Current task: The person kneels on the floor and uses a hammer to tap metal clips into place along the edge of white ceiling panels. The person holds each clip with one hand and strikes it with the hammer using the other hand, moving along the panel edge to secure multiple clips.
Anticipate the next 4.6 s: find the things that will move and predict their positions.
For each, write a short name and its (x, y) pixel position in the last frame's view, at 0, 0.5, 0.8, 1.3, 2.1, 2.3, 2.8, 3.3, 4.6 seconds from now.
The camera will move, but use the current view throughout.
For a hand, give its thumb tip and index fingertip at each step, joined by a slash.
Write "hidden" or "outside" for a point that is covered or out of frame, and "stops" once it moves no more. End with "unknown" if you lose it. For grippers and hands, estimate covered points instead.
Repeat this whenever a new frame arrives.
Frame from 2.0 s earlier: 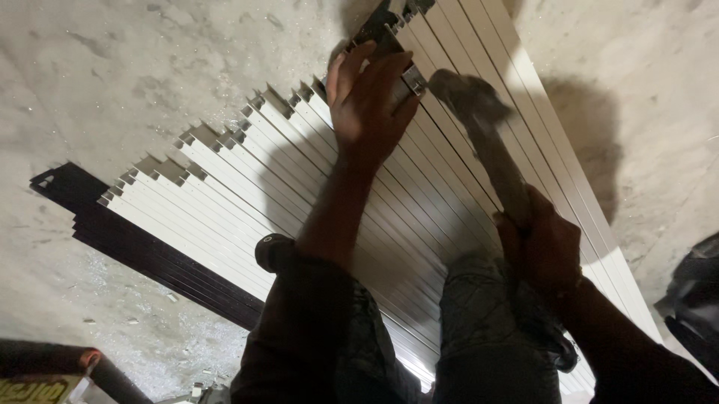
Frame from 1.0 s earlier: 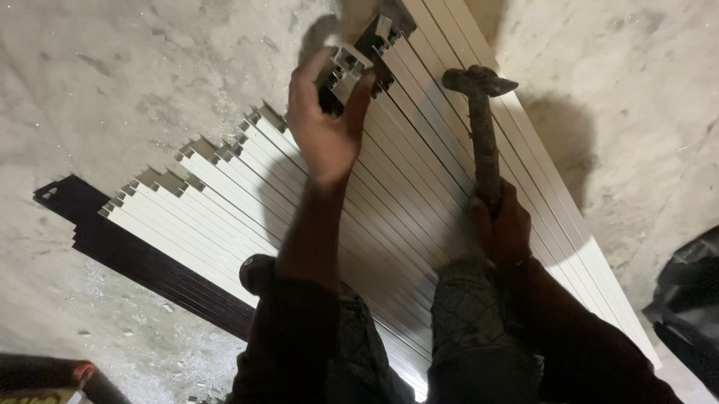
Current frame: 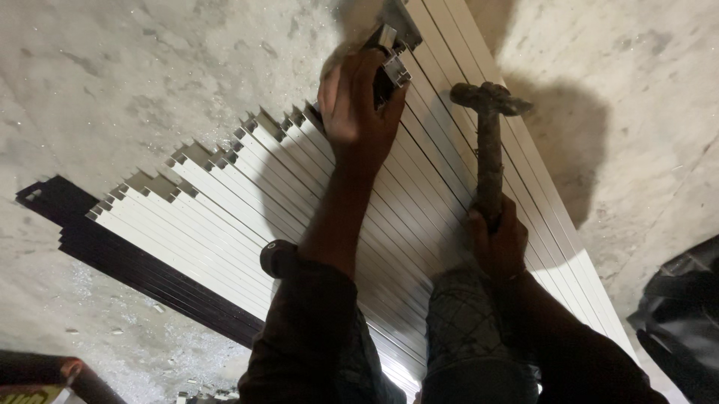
hammer with wooden handle: (489, 155) (491, 155) (492, 151) (465, 140) (489, 108) (487, 110) (487, 110) (488, 110) (502, 111)
short aluminium profile piece: (392, 74) (390, 74) (390, 72) (392, 69) (398, 74) (408, 72) (407, 65) stops
left hand: (407, 81)/(377, 56) (403, 81)/(376, 57) (405, 81)/(377, 56) (405, 83)/(377, 55) (410, 87)/(384, 57) (420, 88)/(397, 50) (419, 73)/(399, 42) (418, 74)/(401, 39) (419, 72)/(403, 38)
right hand: (475, 211)/(493, 194) (474, 213)/(494, 196) (476, 211)/(494, 193) (470, 215)/(497, 187) (475, 181)/(493, 161) (472, 180)/(492, 160) (473, 180)/(491, 160) (473, 179)/(492, 159) (482, 181)/(505, 157)

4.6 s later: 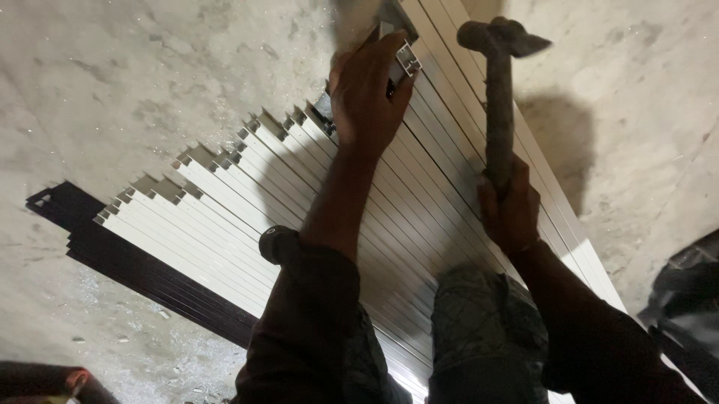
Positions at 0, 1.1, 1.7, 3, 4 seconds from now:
hammer with wooden handle: (500, 107) (497, 98) (500, 95) (507, 42) (516, 45)
short aluminium profile piece: (404, 62) (418, 57) (420, 58) (421, 54) (428, 61)
left hand: (416, 70)/(399, 37) (430, 72)/(416, 33) (432, 69)/(418, 28) (438, 70)/(409, 16) (436, 81)/(416, 38)
right hand: (482, 177)/(504, 152) (481, 171)/(498, 151) (480, 171)/(500, 151) (479, 135)/(511, 110) (481, 133)/(512, 108)

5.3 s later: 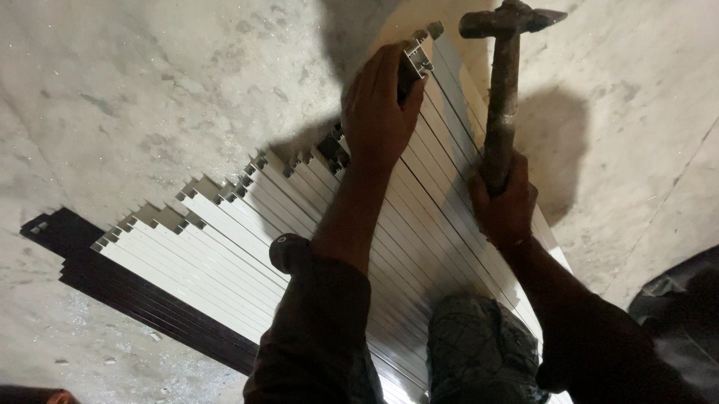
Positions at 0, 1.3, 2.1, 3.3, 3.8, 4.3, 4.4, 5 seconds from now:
hammer with wooden handle: (502, 92) (495, 74) (500, 77) (507, 77) (502, 84) (498, 125) (506, 107) (518, 80)
short aluminium profile piece: (416, 63) (415, 62) (423, 57) (428, 53) (429, 52) (427, 53) (426, 52) (428, 61)
left hand: (424, 78)/(401, 44) (423, 79)/(399, 40) (434, 70)/(410, 34) (440, 66)/(416, 27) (439, 67)/(419, 29) (439, 65)/(417, 26) (439, 66)/(417, 28) (436, 78)/(415, 40)
right hand: (474, 173)/(501, 149) (476, 161)/(505, 137) (473, 157)/(502, 133) (478, 157)/(507, 132) (482, 167)/(512, 142) (482, 191)/(506, 181) (483, 184)/(514, 165) (483, 160)/(515, 134)

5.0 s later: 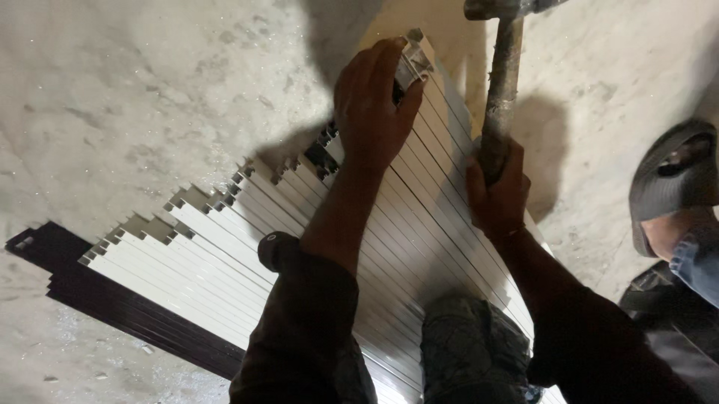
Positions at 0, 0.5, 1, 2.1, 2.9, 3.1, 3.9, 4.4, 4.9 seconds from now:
hammer with wooden handle: (502, 81) (503, 81) (503, 80) (504, 83) (493, 95) (477, 123) (521, 110) (517, 107) (560, 201)
short aluminium profile piece: (412, 64) (426, 54) (428, 55) (426, 54) (426, 52) (423, 52) (431, 55) hidden hidden
left hand: (421, 80)/(399, 43) (435, 70)/(413, 32) (448, 64)/(426, 9) (445, 57)/(433, 4) (449, 55)/(437, 5) (447, 52)/(438, 2) (447, 51)/(449, 5) (439, 45)/(446, 2) (463, 311)/(472, 286)
right hand: (472, 160)/(501, 134) (472, 161)/(494, 140) (472, 160)/(497, 140) (473, 160)/(496, 139) (472, 171)/(499, 147) (475, 197)/(505, 171) (474, 182)/(511, 163) (473, 180)/(509, 162) (508, 257)/(518, 255)

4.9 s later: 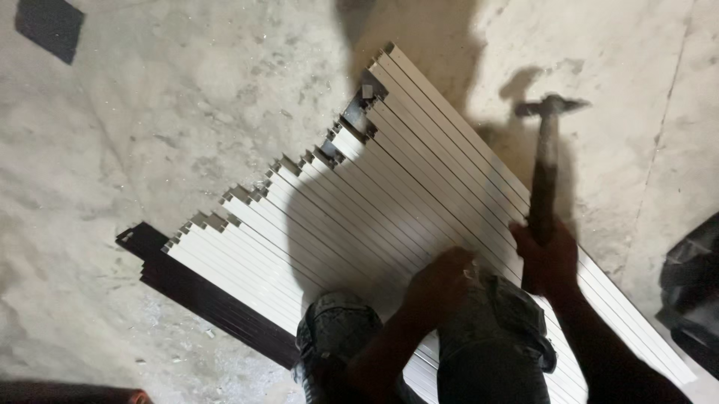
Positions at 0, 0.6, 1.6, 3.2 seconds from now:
hammer with wooden handle: (546, 166) (528, 188) (602, 324) (598, 321)
left hand: (470, 278)/(475, 252) (466, 264)/(453, 213) (283, 98)/(242, 92) unknown
right hand: (513, 228)/(525, 227) (500, 250)/(506, 245) (560, 347)/(580, 357) (444, 214)/(514, 215)

